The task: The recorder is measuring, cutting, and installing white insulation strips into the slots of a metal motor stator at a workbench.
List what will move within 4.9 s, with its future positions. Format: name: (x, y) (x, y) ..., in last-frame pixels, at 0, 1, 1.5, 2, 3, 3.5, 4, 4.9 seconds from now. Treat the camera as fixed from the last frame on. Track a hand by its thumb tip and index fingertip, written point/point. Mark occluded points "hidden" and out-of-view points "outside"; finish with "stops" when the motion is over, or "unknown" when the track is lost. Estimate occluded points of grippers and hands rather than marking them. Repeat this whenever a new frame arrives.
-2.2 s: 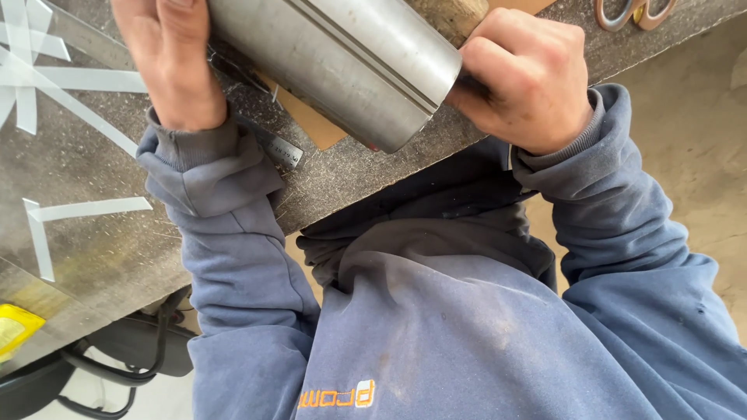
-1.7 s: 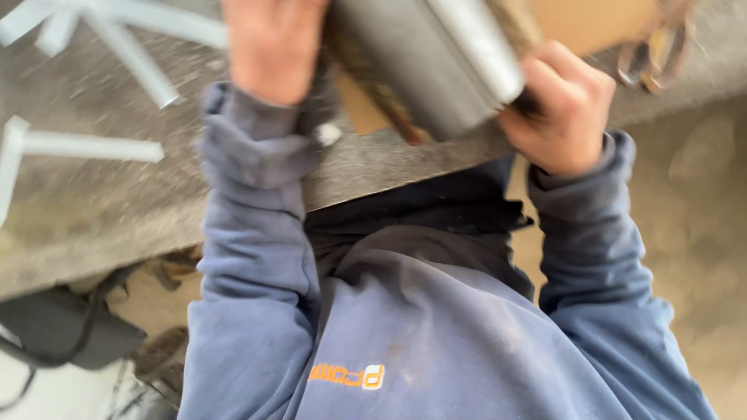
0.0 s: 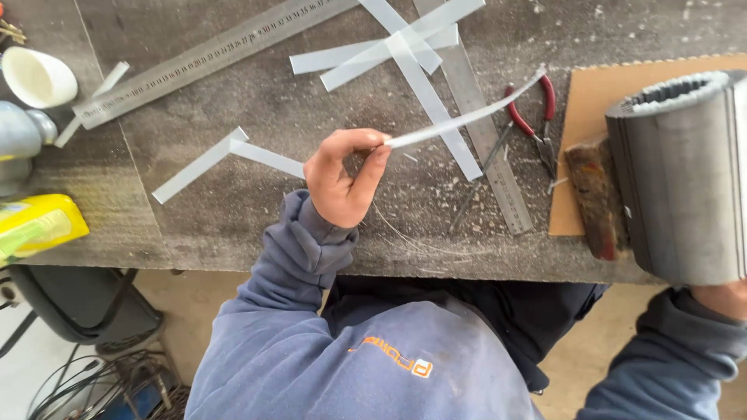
white insulation strip: (467, 119) (502, 185) (537, 273) (491, 282) (587, 204) (627, 205) (627, 221) (632, 227)
copper-handled scissors: outside outside outside outside outside outside outside (689, 266)
left hand: (382, 149)/(367, 136) (468, 220)/(468, 220) (552, 283)/(570, 286) (531, 257)/(547, 260) (658, 238)/(678, 223) (709, 224)/(724, 204) (697, 231)/(724, 218) (689, 242)/(666, 238)

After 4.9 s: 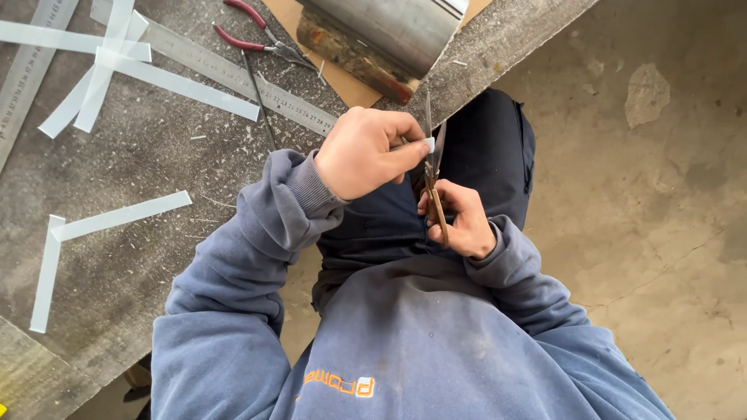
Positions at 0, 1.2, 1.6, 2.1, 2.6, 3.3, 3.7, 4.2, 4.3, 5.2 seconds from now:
white insulation strip: (414, 145) (410, 149) (410, 150) (382, 165) (380, 189) (299, 194) (306, 178) (314, 184) stops
copper-handled scissors: (431, 177) (426, 181) (425, 179) (502, 81) outside (529, 32) stops
short steel ruler: (228, 72) (228, 72) (228, 72) (228, 72) (228, 72) (228, 72) (303, 94) (323, 131) (320, 132) (312, 146)
left hand: (427, 146)/(418, 152) (420, 152)/(413, 157) (419, 153)/(415, 155) (392, 174)/(394, 165) (390, 187)/(378, 179) (307, 201)/(302, 183) (297, 197)/(309, 176) (310, 191)/(303, 176) (309, 192)/(304, 178) (317, 193)/(309, 167)
right hand: (427, 233)/(422, 205) (418, 235)/(419, 209) (415, 229)/(417, 209) (464, 117)/(474, 113) (492, 27)/(517, 14) (537, 105)/(541, 108) (361, 218)/(351, 171) (392, 228)/(367, 226) (385, 230)/(362, 228) (379, 246)/(363, 243)

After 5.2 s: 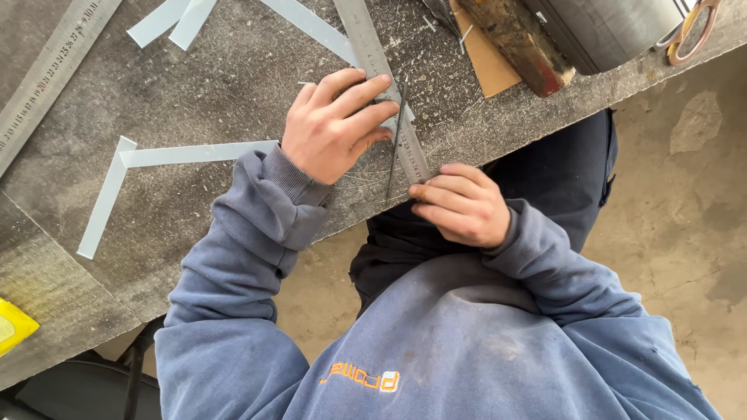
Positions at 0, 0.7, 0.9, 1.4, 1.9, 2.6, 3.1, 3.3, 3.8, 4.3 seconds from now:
white insulation strip: (390, 121) (409, 121) (393, 127) (354, 143) (371, 137) (345, 145) (300, 178) (293, 168) (303, 169) (295, 177)
short steel ruler: (381, 82) (402, 91) (399, 88) (383, 92) (383, 92) (368, 95) (372, 105) (368, 112) (346, 111) (343, 106)
thin metal rod: (396, 142) (419, 130) (428, 144) (407, 162) (561, 66) (419, 194) (426, 212) (422, 212) (406, 211) (408, 208)
white insulation strip: (306, 20) (306, 20) (306, 20) (293, 29) (267, 85) stops
left hand: (388, 137)/(391, 106) (401, 135)/(410, 107) (399, 131)/(411, 103) (363, 113)/(341, 51) (390, 200)/(383, 129) (344, 204)/(358, 159) (375, 232)/(349, 179) (389, 211)/(347, 161) (380, 198)/(358, 149) (385, 198)/(362, 142)
right hand: (431, 212)/(417, 205) (466, 119)/(452, 106) (474, 120)/(475, 108) (438, 157)/(434, 144) (490, 136)/(490, 116) (403, 182)/(397, 170) (404, 210)/(401, 182) (398, 213)/(395, 183) (381, 214)/(382, 184) (384, 209)/(381, 180)

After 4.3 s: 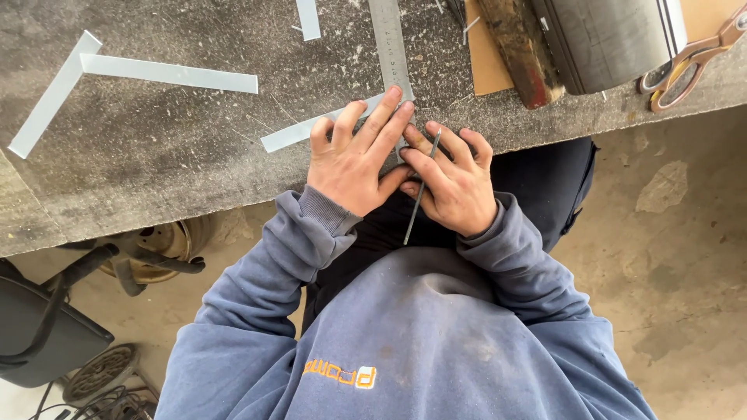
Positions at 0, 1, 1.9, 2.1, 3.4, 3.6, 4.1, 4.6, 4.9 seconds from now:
short steel ruler: (392, 64) (387, 74) (389, 142) stops
thin metal rod: (423, 187) (429, 183) (489, 64) (492, 65) (499, 82) (502, 82) (493, 103) (499, 90) (498, 87)
left hand: (407, 170)/(407, 104) (412, 169)/(400, 102) (412, 170)/(393, 106) stops
right hand: (402, 180)/(407, 150) (413, 180)/(407, 150) (411, 78)/(432, 78) (413, 77)/(431, 74) (433, 90)/(452, 72) (435, 90)/(459, 71) (429, 102)/(443, 88) (437, 95)/(459, 78) (432, 95)/(455, 76)

